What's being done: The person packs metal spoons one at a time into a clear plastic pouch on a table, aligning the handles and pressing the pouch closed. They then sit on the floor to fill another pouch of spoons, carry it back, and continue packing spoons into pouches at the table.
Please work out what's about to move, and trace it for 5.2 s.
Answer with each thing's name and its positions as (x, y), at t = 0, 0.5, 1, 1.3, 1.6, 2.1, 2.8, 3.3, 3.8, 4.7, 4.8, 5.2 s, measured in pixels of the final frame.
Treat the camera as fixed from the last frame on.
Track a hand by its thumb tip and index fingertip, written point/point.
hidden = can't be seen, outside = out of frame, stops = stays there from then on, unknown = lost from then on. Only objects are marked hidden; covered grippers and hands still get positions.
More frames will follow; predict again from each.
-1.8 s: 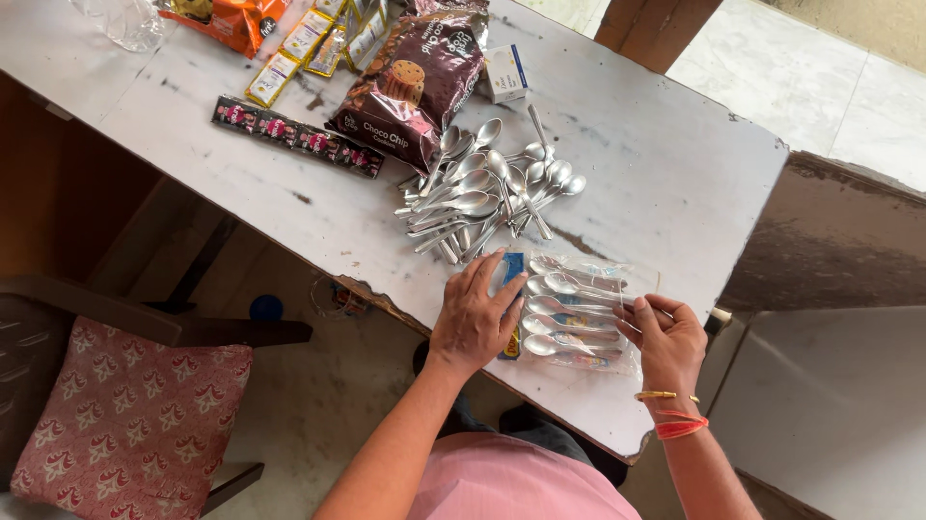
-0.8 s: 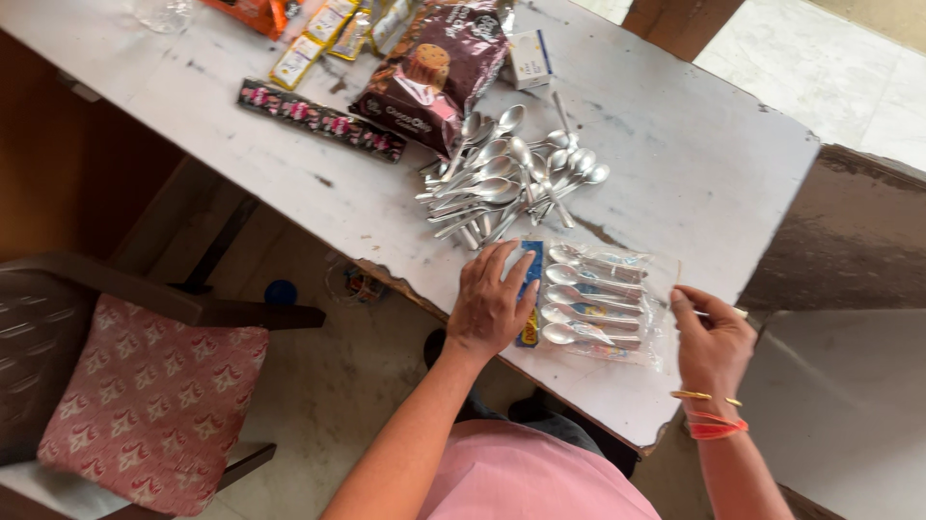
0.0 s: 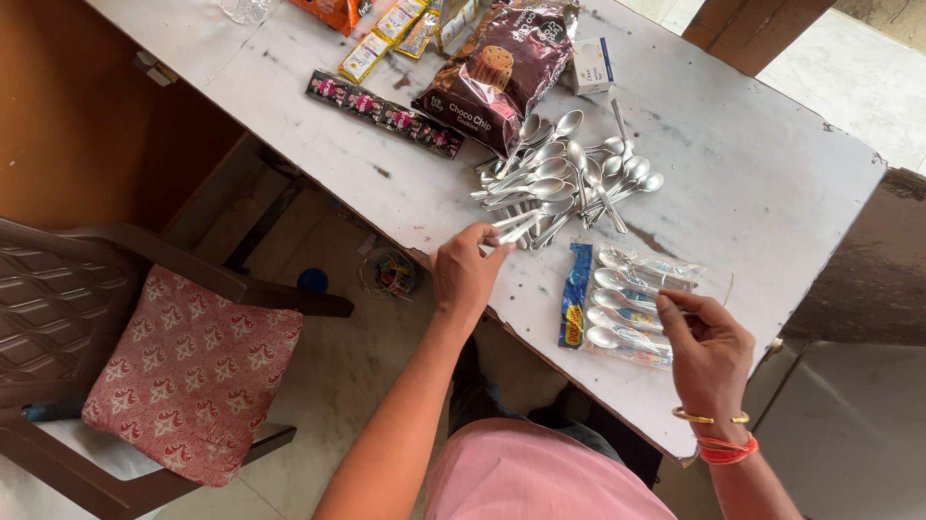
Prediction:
metal spoon: (512, 231) (533, 269) (633, 275) (605, 313) (626, 343) (715, 328) (665, 316) (632, 310) (623, 304) (623, 304) (623, 304) hidden
left hand: (510, 249)/(495, 240) (524, 273)/(522, 270) (605, 321)/(585, 300) (607, 312)/(585, 292) (621, 331)/(603, 333) (599, 299)/(614, 281) (578, 285)/(573, 264) (574, 287)/(568, 260) (574, 286)/(565, 260) (581, 294)/(572, 261) stops
right hand: (663, 303)/(664, 290) (614, 307)/(607, 297) (633, 305)/(611, 299) (623, 337)/(606, 330) (651, 369)/(644, 358) (763, 355)/(745, 346) (715, 332)/(694, 324) (679, 319)/(679, 313) (677, 318)/(686, 312) (691, 317)/(707, 315) (695, 316)/(702, 319) (663, 326)/(665, 310)

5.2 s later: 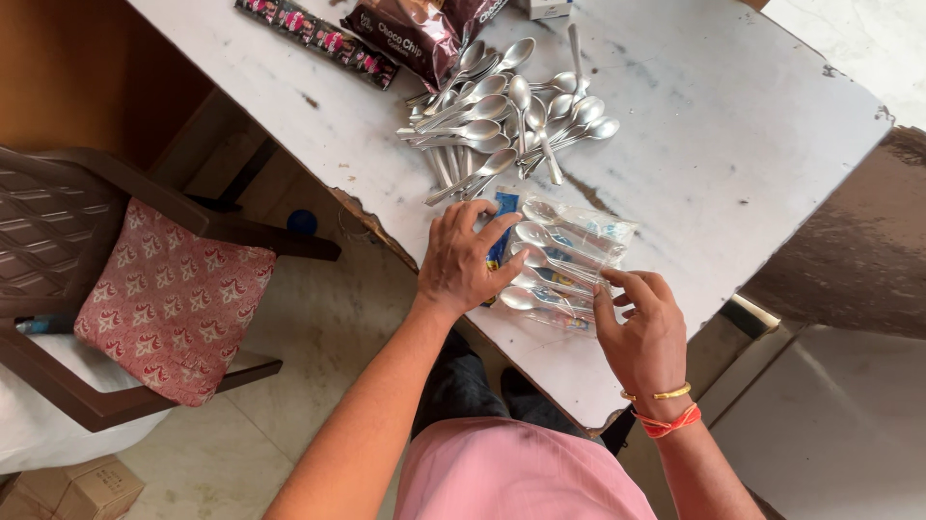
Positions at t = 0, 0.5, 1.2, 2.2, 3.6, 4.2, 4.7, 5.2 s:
metal spoon: (475, 175) (475, 175) hidden (487, 281) (689, 286) (592, 296) (581, 290) (574, 290)
left hand: (523, 254)/(515, 216) (520, 250)/(501, 210) (452, 200)/(452, 189) (491, 297)/(486, 276) (531, 306)/(518, 201) (523, 324)/(529, 235) (528, 323)/(528, 235) (530, 296)/(524, 235)
right hand: (598, 292)/(604, 275) (692, 284)/(718, 263) (551, 299)/(561, 281) (507, 299)/(503, 248) (730, 322)/(723, 309) (631, 306)/(631, 294) (633, 300)/(646, 282) (653, 290)/(656, 279)

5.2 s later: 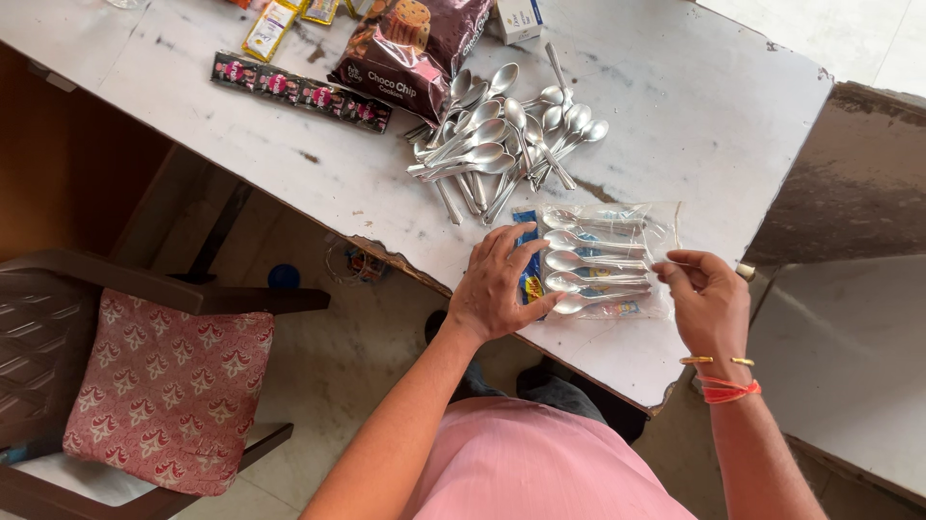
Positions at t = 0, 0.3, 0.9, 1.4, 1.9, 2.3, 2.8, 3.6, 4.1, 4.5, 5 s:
metal spoon: (553, 160) (553, 160) (553, 160) (565, 148) (648, 261) (547, 291) (556, 295) (607, 298) (494, 373) (415, 453) outside
left hand: (562, 297)/(541, 242) (526, 250)/(507, 226) (433, 177)/(403, 158) (440, 171)/(403, 156) (440, 186)/(418, 169) (526, 285)/(525, 282) (511, 302)/(535, 306) (596, 302)/(584, 310) (485, 356)/(487, 356) (384, 450)/(342, 436) outside
right hand: (670, 265)/(667, 255) (690, 256)/(682, 247) (580, 184)/(590, 163) (591, 181)/(602, 170) (665, 264)/(671, 259) (590, 309)/(591, 293) (558, 296)/(577, 255) (615, 305)/(602, 282) (548, 350)/(521, 330) (475, 414)/(436, 402) outside

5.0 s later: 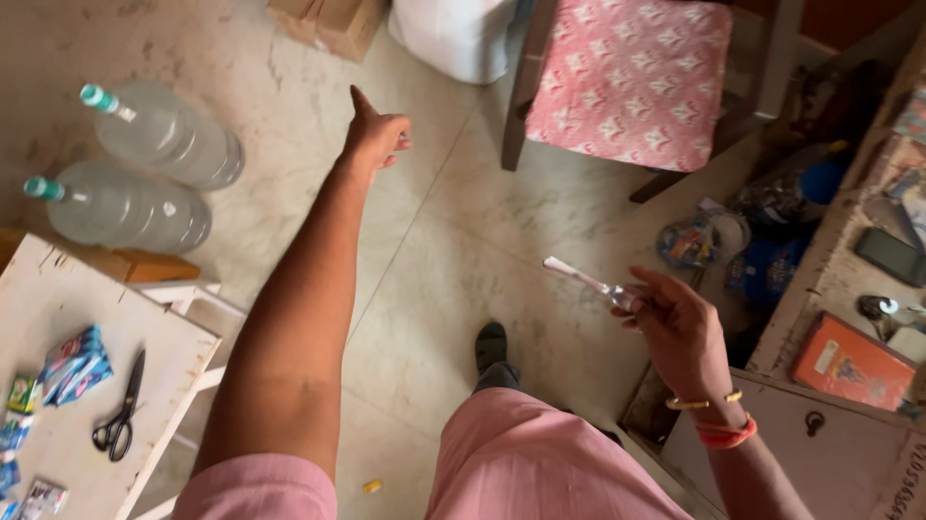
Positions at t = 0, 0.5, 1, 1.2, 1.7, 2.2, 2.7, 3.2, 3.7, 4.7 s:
metal spoon: (590, 282) (625, 322) (901, 473) outside outside outside outside outside outside outside
left hand: (406, 126)/(347, 86) (623, 295)/(640, 274) (873, 450)/(878, 433) outside outside outside outside outside outside outside
right hand: (636, 301)/(632, 269) (644, 322)/(656, 294) (890, 502)/(898, 471) outside outside outside outside outside outside outside

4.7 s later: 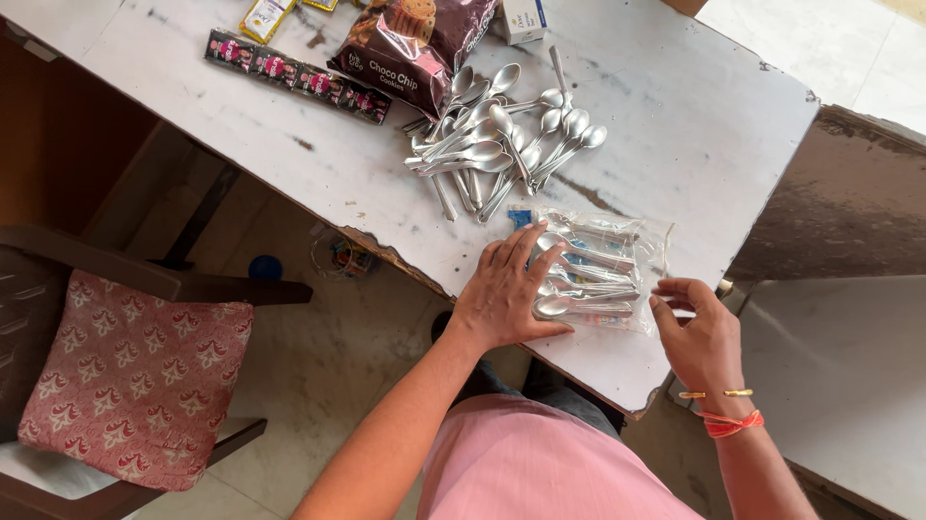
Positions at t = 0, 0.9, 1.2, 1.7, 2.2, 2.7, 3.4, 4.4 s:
metal spoon: hidden hidden hidden (516, 151) (530, 130) (506, 257) (585, 299) (682, 254)
left hand: (569, 333)/(559, 242) (565, 326)/(555, 241) (566, 307)/(553, 242) (464, 182)/(429, 146) (473, 179)/(432, 148) (484, 254)/(475, 222) (560, 295)/(551, 304) (528, 237)/(520, 213)
right hand: (656, 301)/(664, 289) (633, 317)/(645, 298) (641, 300)/(653, 284) (569, 214)/(570, 204) (547, 164)/(550, 149) (560, 283)/(560, 272) (632, 316)/(632, 297) (736, 260)/(726, 247)

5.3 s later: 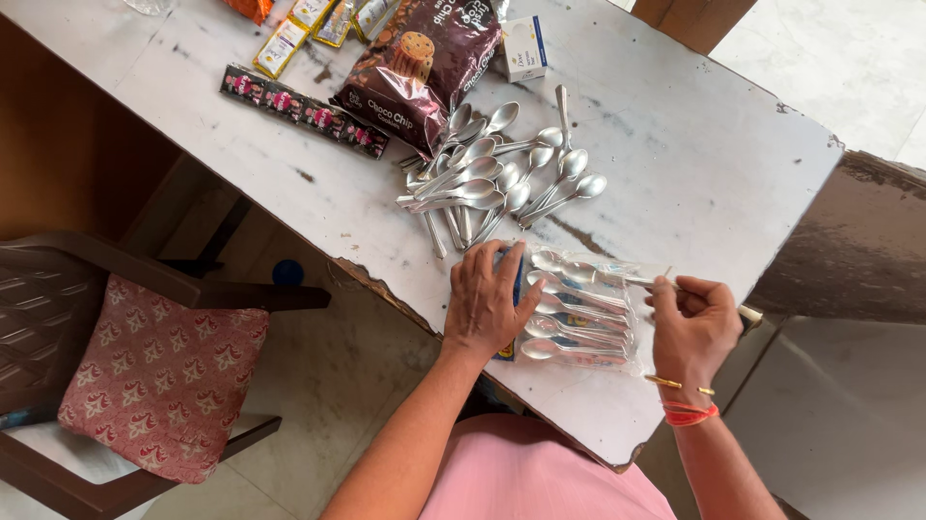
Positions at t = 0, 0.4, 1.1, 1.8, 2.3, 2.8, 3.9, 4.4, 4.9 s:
clear plastic spoon pouch with blue header: (576, 308) (574, 308) (588, 298) (580, 307) (579, 301) (562, 292) stops
metal spoon: (612, 277) (578, 271) hidden hidden hidden hidden hidden hidden hidden
metal spoon: hidden (563, 202) (563, 202) (563, 202) (563, 202) (563, 202) (642, 278) (604, 348) (637, 335)
left hand: (540, 282)/(518, 242) (542, 287)/(518, 243) (538, 298)/(541, 258) (550, 298)/(545, 253) (540, 285)/(524, 238) (637, 344)/(632, 271) (635, 295)/(635, 291) (601, 330)/(576, 332) (564, 312)/(558, 311)
right hand: (663, 279)/(676, 283) (630, 280)/(637, 276) (526, 295)/(534, 246) (592, 309)/(617, 251) (657, 324)/(688, 283) (680, 255)/(606, 242) (672, 360)/(657, 341) (632, 379)/(626, 368) (699, 359)/(690, 348)

